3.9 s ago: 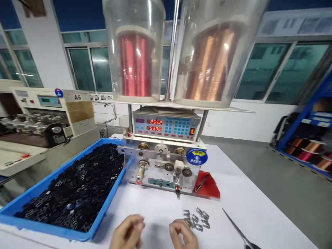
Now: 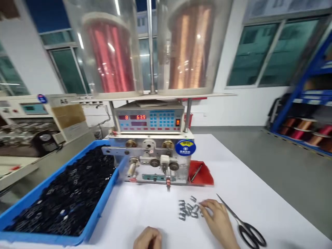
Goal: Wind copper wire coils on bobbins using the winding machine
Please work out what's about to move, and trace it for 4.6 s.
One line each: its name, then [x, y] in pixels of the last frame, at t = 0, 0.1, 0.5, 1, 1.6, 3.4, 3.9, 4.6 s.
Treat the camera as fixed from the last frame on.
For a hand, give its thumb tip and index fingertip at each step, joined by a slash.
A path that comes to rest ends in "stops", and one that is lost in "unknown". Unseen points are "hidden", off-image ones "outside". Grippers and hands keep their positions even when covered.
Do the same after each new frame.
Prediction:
U-shaped metal clip: [202, 210] [203, 210] [204, 209] [181, 223] [170, 232] hidden [179, 225] [174, 225]
right hand: [201, 205]/[201, 206] [202, 205]/[200, 206] [204, 206]/[200, 206] [186, 224]/[181, 220] [175, 235]/[172, 224] unknown

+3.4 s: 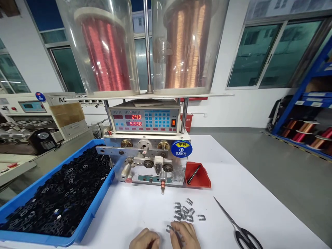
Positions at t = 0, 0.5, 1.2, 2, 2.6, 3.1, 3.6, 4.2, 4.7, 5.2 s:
bobbin wound with red wire: [163, 185] [163, 185] [163, 185] [164, 186] [158, 219] [162, 220] [155, 218] [153, 228] [158, 232] [159, 236]
U-shaped metal clip: hidden [173, 229] [168, 228] [162, 227] hidden hidden hidden [174, 226] [164, 233] [165, 236]

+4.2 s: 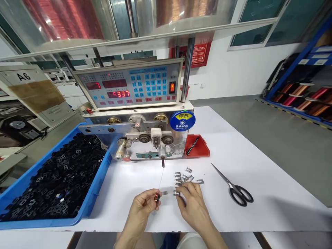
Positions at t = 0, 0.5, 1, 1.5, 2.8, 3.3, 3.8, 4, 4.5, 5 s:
black-handled scissors: [231, 185] [231, 185] [231, 185] [231, 185] [231, 185] [231, 185] [231, 185] [231, 185] [234, 187] [202, 204]
bobbin wound with red wire: [156, 199] [161, 201] [163, 205] [164, 204] [172, 193] [173, 196] [175, 197] [171, 197] [167, 201] [166, 206]
U-shaped metal clip: [176, 193] [168, 203] [169, 206] [167, 205] hidden hidden hidden hidden hidden hidden
left hand: [157, 199]/[158, 192] [163, 204]/[164, 195] [166, 210]/[165, 198] [167, 209]/[168, 201] [168, 191]/[167, 186] [179, 192]/[179, 193] [182, 189]/[179, 196] [178, 189]/[176, 195] [174, 192]/[173, 201] [175, 196]/[174, 203]
right hand: [181, 195]/[176, 191] [172, 206]/[168, 206] [172, 207]/[167, 208] [168, 208]/[173, 209] [172, 197]/[174, 195] [175, 196]/[177, 196] [176, 178]/[175, 176] [218, 182]/[216, 178] [242, 195]/[236, 193] [213, 212]/[200, 197]

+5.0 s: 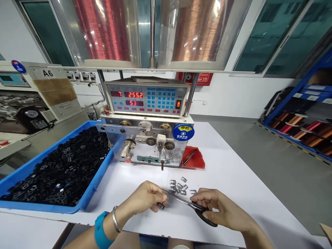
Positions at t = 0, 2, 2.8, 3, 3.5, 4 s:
black-handled scissors: [193, 205] [222, 201] stops
bobbin wound with red wire: [161, 205] [142, 192] [142, 192] [142, 192] [142, 192] hidden
empty black bobbin: hidden hidden [155, 206] [156, 207] [160, 211] [163, 173]
left hand: [171, 196]/[168, 204] [97, 167]/[96, 166] [152, 209]/[151, 203] [153, 207]/[154, 204] [157, 210]/[161, 207] [164, 174]/[166, 171]
right hand: [202, 213]/[192, 202] [207, 206]/[208, 199] [160, 211]/[154, 203] [161, 211]/[154, 203] [162, 210]/[163, 207] [165, 156]/[157, 155]

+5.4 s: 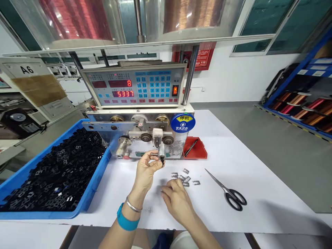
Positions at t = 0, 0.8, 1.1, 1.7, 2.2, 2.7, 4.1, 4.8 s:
small metal retaining piece: [162, 192] [162, 169] [161, 168] [161, 166] [163, 164] [162, 167] stops
left hand: [162, 162]/[155, 152] [161, 162]/[155, 153] [161, 162]/[156, 154] [160, 161]/[157, 154] [161, 160]/[156, 154] [159, 160]/[155, 153] [160, 150]/[154, 155] [159, 153]/[152, 158]
right hand: [166, 191]/[161, 192] [165, 174]/[164, 171] [164, 172]/[161, 178] [162, 168]/[164, 173] [162, 167]/[161, 177] [183, 149]/[173, 148] [166, 160]/[163, 146] [165, 161]/[163, 147]

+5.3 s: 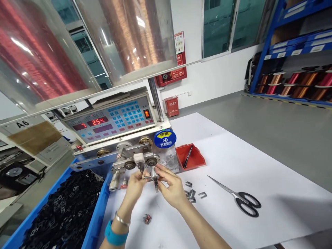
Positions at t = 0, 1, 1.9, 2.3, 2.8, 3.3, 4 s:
left hand: [152, 175]/[145, 182] [148, 173]/[143, 181] [148, 171]/[141, 176] [144, 182]/[141, 188] [145, 184]/[143, 178] [147, 179]/[146, 182] [129, 213]/[128, 217]
right hand: [159, 180]/[153, 168] [157, 180]/[154, 168] [157, 181]/[153, 169] [158, 183]/[155, 169] [163, 180]/[161, 171] [158, 177]/[151, 165] [164, 172]/[167, 176]

